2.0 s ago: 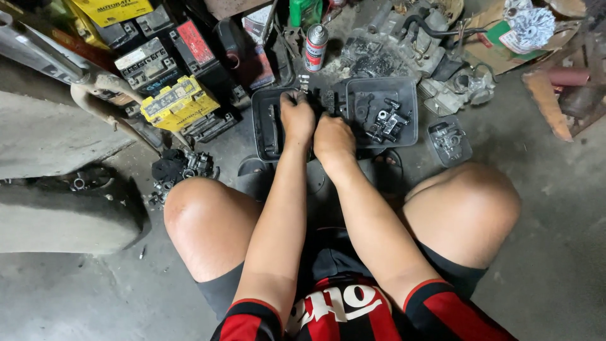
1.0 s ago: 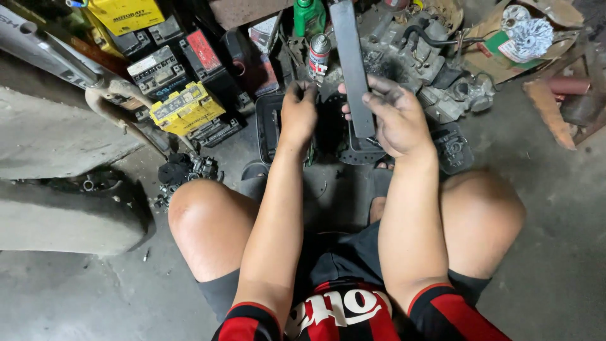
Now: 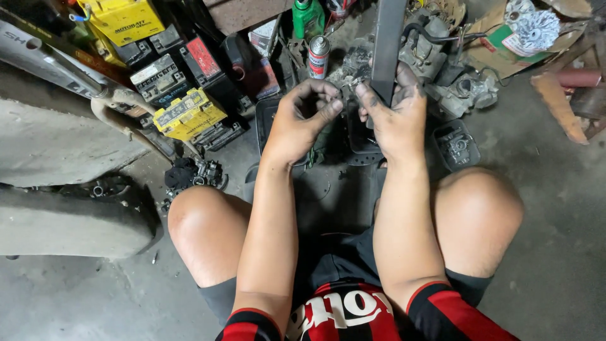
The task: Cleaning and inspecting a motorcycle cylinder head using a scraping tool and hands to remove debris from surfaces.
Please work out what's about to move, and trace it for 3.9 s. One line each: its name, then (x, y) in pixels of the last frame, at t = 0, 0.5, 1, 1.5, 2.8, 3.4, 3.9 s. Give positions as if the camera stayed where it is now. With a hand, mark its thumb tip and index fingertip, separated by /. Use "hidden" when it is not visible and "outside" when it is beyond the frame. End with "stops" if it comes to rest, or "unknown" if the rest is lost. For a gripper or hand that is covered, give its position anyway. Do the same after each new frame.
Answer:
flat dark grey scraping bar: (386, 49) (380, 52) (336, 94) (340, 92) (338, 90) (381, 60) (384, 59)
small metal engine part: (347, 91) (335, 90) (301, 88) (304, 84) (306, 85) (344, 106) (345, 93)
left hand: (339, 108)/(336, 96) (326, 110)/(327, 83) (298, 91)/(296, 67) (307, 91)/(302, 69) (308, 91)/(303, 72) (334, 116)/(339, 101) (353, 111)/(347, 94)
right hand: (361, 90)/(373, 65) (372, 80)/(374, 66) (364, 108)/(353, 111) (368, 110)/(358, 99) (366, 108)/(357, 92) (361, 101)/(365, 100) (360, 95)/(357, 101)

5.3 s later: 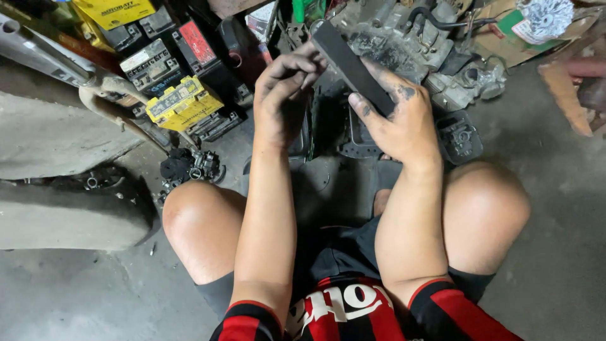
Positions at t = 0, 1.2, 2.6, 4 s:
flat dark grey scraping bar: (352, 70) (365, 63) (409, 84) (403, 86)
left hand: (300, 82)/(308, 73) (306, 78)/(316, 71) (384, 140)/(378, 114) (380, 116)/(372, 107)
right hand: (360, 102)/(362, 64) (374, 85)/(367, 80) (400, 112)/(411, 111) (395, 103)/(403, 110)

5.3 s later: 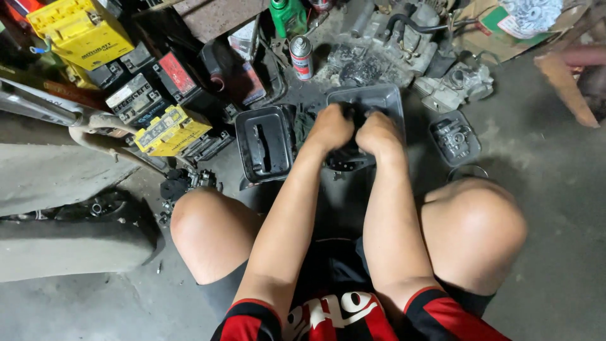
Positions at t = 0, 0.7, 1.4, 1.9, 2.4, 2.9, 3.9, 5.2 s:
black rectangular plastic tray: (264, 143) (264, 143) (262, 151) (260, 142) (258, 157) (229, 154) (218, 151) (218, 151)
left hand: (350, 117)/(349, 118) (303, 80)/(305, 74) (245, 128)/(250, 130) (245, 129)/(253, 129) (249, 134)/(250, 132) (273, 130)/(263, 117) (261, 113)/(259, 106) (249, 134)/(250, 137)
right hand: (368, 126)/(372, 119) (354, 86)/(368, 84) (282, 118)/(288, 113) (286, 119)/(283, 111) (294, 131)/(293, 121) (289, 121)/(294, 111) (269, 109)/(273, 100) (230, 156)/(241, 153)

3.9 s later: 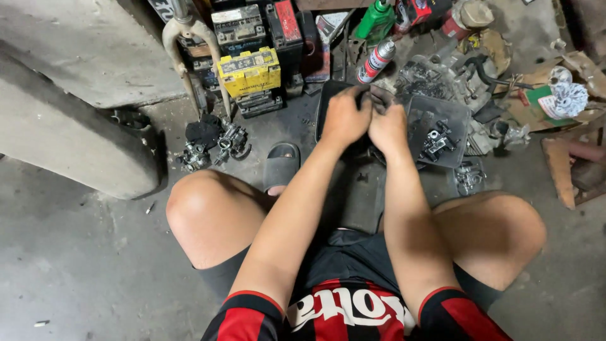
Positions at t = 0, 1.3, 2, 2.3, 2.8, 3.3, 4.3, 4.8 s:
flat dark grey scraping bar: (461, 157) (461, 157) (461, 157) (461, 157) (461, 157) (461, 157) (481, 117) (490, 101)
small metal engine part: hidden (327, 91) (327, 91) (336, 70) (344, 72) (475, 65) (507, 81) (496, 80)
left hand: (370, 97)/(365, 89) (317, 110)/(312, 112) (330, 94)/(324, 92) (324, 80)/(318, 83) (328, 81)/(325, 81) (405, 61)/(405, 62) (434, 66)/(432, 64) (425, 72)/(427, 68)
right hand: (366, 97)/(370, 90) (300, 121)/(304, 123) (313, 101)/(315, 104) (320, 94)/(321, 97) (340, 95)/(339, 97) (425, 71)/(427, 64) (436, 134)/(436, 135) (465, 119)/(489, 107)

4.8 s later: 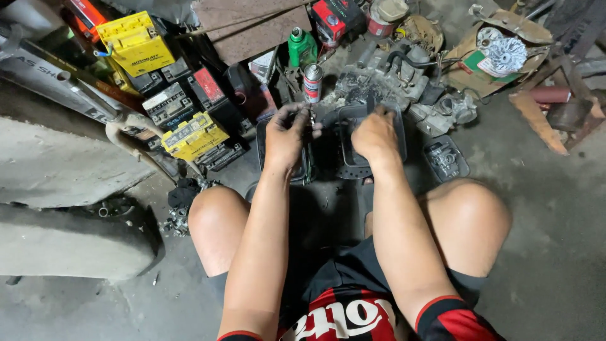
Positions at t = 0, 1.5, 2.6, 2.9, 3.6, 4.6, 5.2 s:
flat dark grey scraping bar: (370, 109) (328, 109) (331, 110) (330, 110) (331, 111) (330, 114) (330, 116)
small metal engine part: (311, 117) (305, 103) (304, 98) stops
right hand: (363, 128)/(381, 111) (325, 116)/(329, 120) (330, 117)/(340, 114) (326, 115)/(337, 114) (331, 116)/(340, 115) (332, 123)/(341, 118) (333, 125)/(341, 119)

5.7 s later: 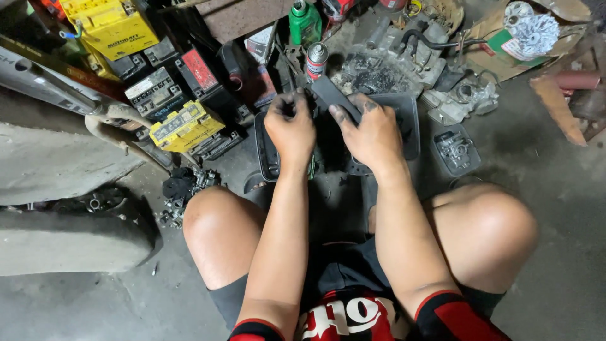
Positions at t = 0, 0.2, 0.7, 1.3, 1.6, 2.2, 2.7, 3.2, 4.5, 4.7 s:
small metal engine part: (307, 93) (305, 94) (308, 93) (318, 93) (326, 95) (327, 102) (320, 96) (312, 95) (305, 95) (307, 96)
left hand: (297, 93)/(302, 103) (296, 93)/(301, 101) (301, 92)/(305, 101) (312, 91)/(314, 90) (323, 97)/(321, 85) (329, 105)/(324, 90) (316, 93)/(318, 96) (308, 92)/(312, 97) (300, 92)/(304, 99) (301, 95)/(305, 101)
right hand: (339, 111)/(349, 104) (331, 114)/(342, 109) (331, 114)/(340, 111) (334, 105)/(336, 114) (342, 100)/(336, 120) (342, 101)/(338, 124) (340, 104)/(339, 123) (329, 102)/(341, 103) (325, 111)/(337, 107) (329, 109)/(343, 101)

